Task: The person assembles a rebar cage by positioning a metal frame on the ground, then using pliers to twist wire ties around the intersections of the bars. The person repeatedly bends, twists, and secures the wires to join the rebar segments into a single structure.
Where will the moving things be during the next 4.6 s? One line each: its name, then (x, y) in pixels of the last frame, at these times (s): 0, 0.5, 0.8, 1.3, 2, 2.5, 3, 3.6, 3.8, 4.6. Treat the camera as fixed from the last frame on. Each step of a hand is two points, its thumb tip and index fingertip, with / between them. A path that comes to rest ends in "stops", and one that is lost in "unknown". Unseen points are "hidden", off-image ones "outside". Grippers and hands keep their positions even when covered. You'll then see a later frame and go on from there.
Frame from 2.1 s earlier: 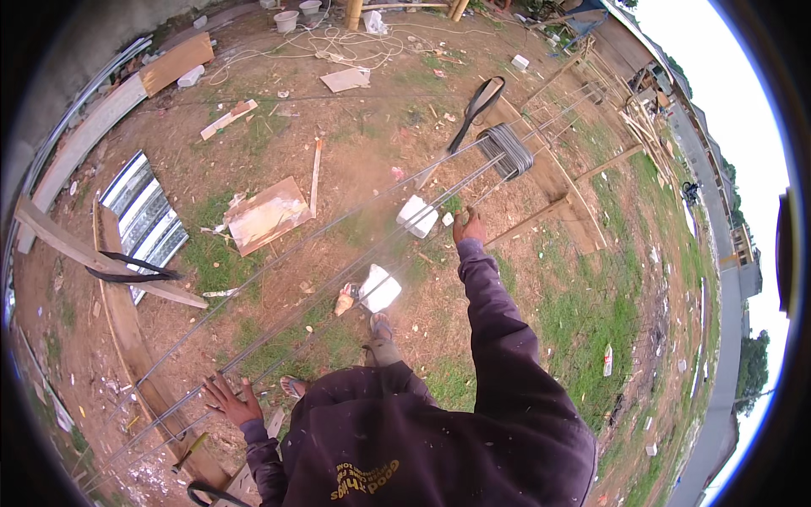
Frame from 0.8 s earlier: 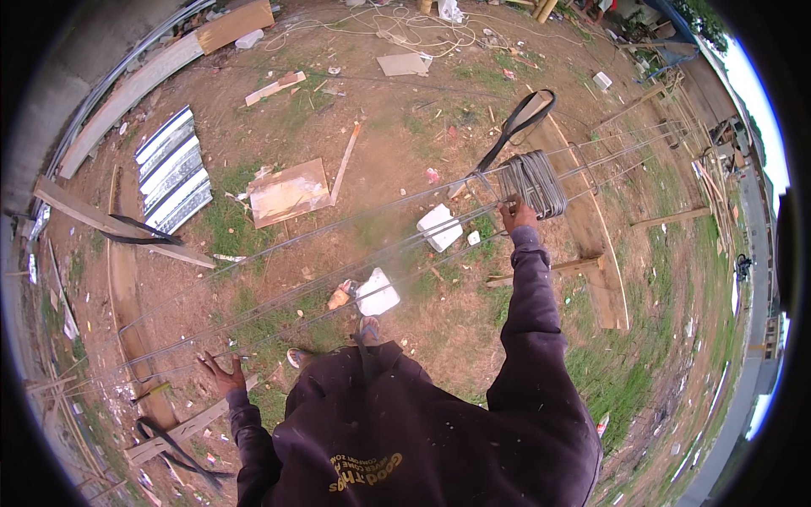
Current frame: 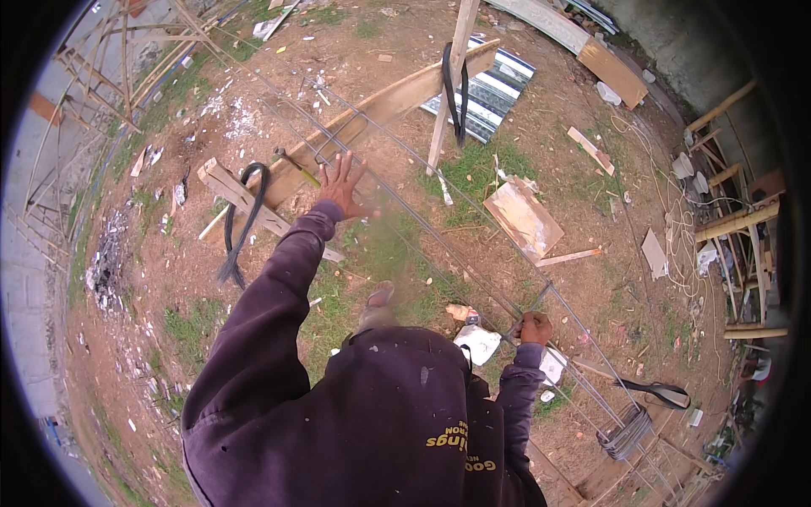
rectangular steel stirrup: (532, 312) (488, 260) (425, 208) (405, 188) (395, 185) stops
rectangular steel stirrup: hidden hidden hidden hidden hidden hidden (616, 418) (552, 346) (509, 282) (458, 234)
right hand: (525, 314)/(527, 314) (482, 256)/(482, 259) (417, 202)/(422, 208) (396, 191)/(399, 194) (390, 188)/(402, 190) (581, 404)/(585, 408) (607, 433)/(615, 433) (544, 351)/(543, 350) (486, 287)/(488, 290) (433, 243)/(435, 250)

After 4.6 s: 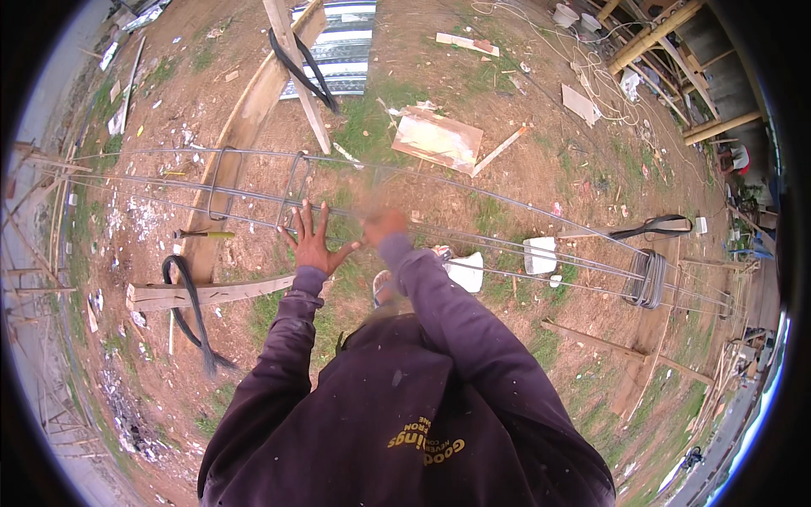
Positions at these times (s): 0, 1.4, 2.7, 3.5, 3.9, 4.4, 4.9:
rectangular steel stirrup: (376, 199) (360, 205) stops
right hand: (359, 222)/(365, 226) (447, 235)/(455, 217) (450, 241)/(456, 242) (601, 260)/(606, 258) (640, 285)/(644, 283) (651, 286)/(658, 283) (645, 279)/(653, 278)

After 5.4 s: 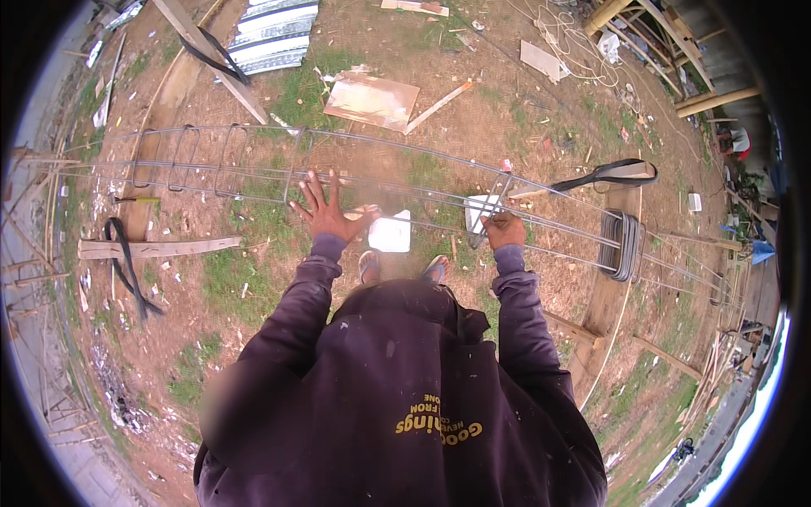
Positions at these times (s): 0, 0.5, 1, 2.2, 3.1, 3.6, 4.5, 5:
rectangular steel stirrup: (492, 209) (385, 180) stops
rectangular steel stirrup: hidden hidden hidden (524, 219) (473, 203) stops
rectangular steel stirrup: hidden hidden hidden hidden hidden hidden (606, 245) (550, 216)
right hand: (482, 219)/(492, 222) (376, 192)/(389, 193) (389, 195)/(405, 192) (515, 227)/(516, 228) (480, 242)/(485, 228) (471, 261)/(479, 240) (607, 251)/(613, 251) (535, 226)/(539, 226)

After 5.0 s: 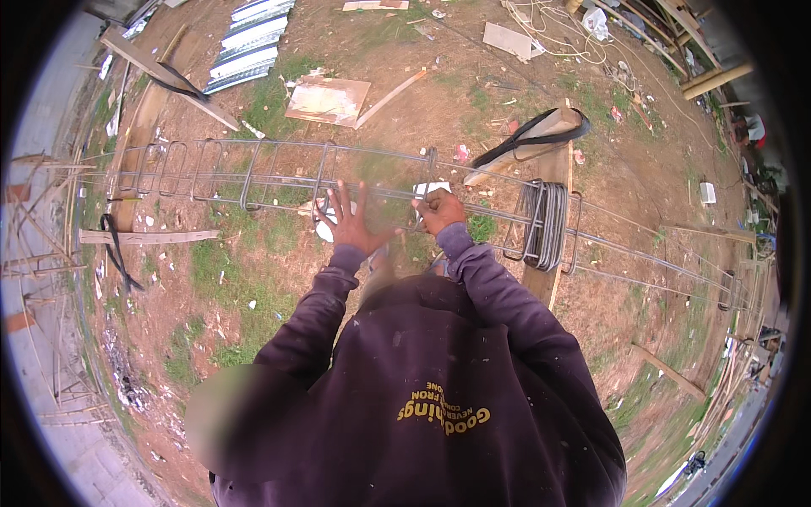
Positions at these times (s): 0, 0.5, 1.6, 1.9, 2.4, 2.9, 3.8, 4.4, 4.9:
rectangular steel stirrup: (518, 221) (518, 221) (514, 226) (509, 227) (512, 232) (503, 220) (491, 211) stops
rectangular steel stirrup: (573, 233) (573, 233) (573, 233) (573, 233) (573, 233) (573, 233) (572, 230) (568, 233) (625, 242)
right hand: (414, 202)/(425, 203) (396, 207)/(414, 207) (519, 241)/(526, 241) (517, 240)/(521, 242) (515, 242)/(518, 243) (500, 231)/(502, 230) (549, 228)/(571, 231) (560, 242)/(564, 242) (535, 244)/(565, 237)

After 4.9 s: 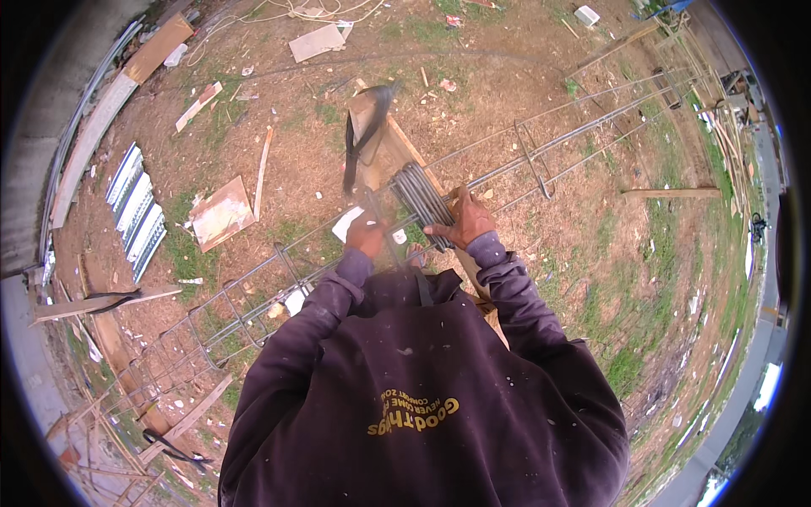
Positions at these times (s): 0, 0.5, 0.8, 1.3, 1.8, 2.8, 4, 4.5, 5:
bundle of steel stirrups: (424, 204) (417, 201) (417, 199) (419, 193) (443, 195) (483, 169) (489, 173) (483, 167) (490, 170)
right hand: (431, 229)/(456, 197) (429, 230)/(448, 203) (427, 229)/(446, 201) (433, 221)/(446, 191) (456, 211)/(475, 183) (493, 188)/(510, 172) (400, 264)/(429, 199) (490, 189)/(495, 179) (467, 200)/(471, 196)

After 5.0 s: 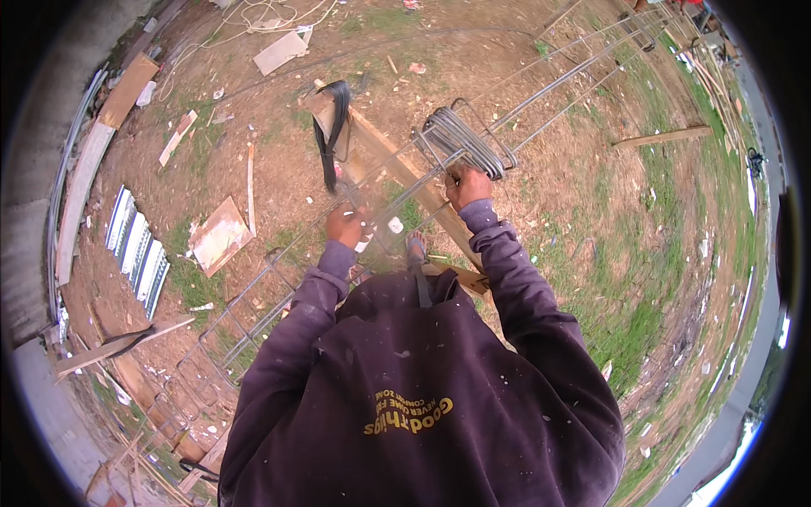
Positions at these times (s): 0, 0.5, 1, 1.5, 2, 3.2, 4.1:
bundle of steel stirrups: (465, 142) (457, 138) (533, 82) (564, 78) stops
left hand: (362, 206)/(362, 209) (360, 210)/(359, 213) (352, 216)/(346, 220) (335, 217)/(320, 207) (443, 322)/(439, 312) (562, 235)/(532, 217) (483, 170)/(430, 159)
right hand: (447, 177)/(451, 172) (454, 142)/(458, 119) (540, 80)/(549, 64) (566, 305)/(569, 306) (432, 410)/(431, 410) (605, 282)/(602, 282) (580, 85)/(581, 83)

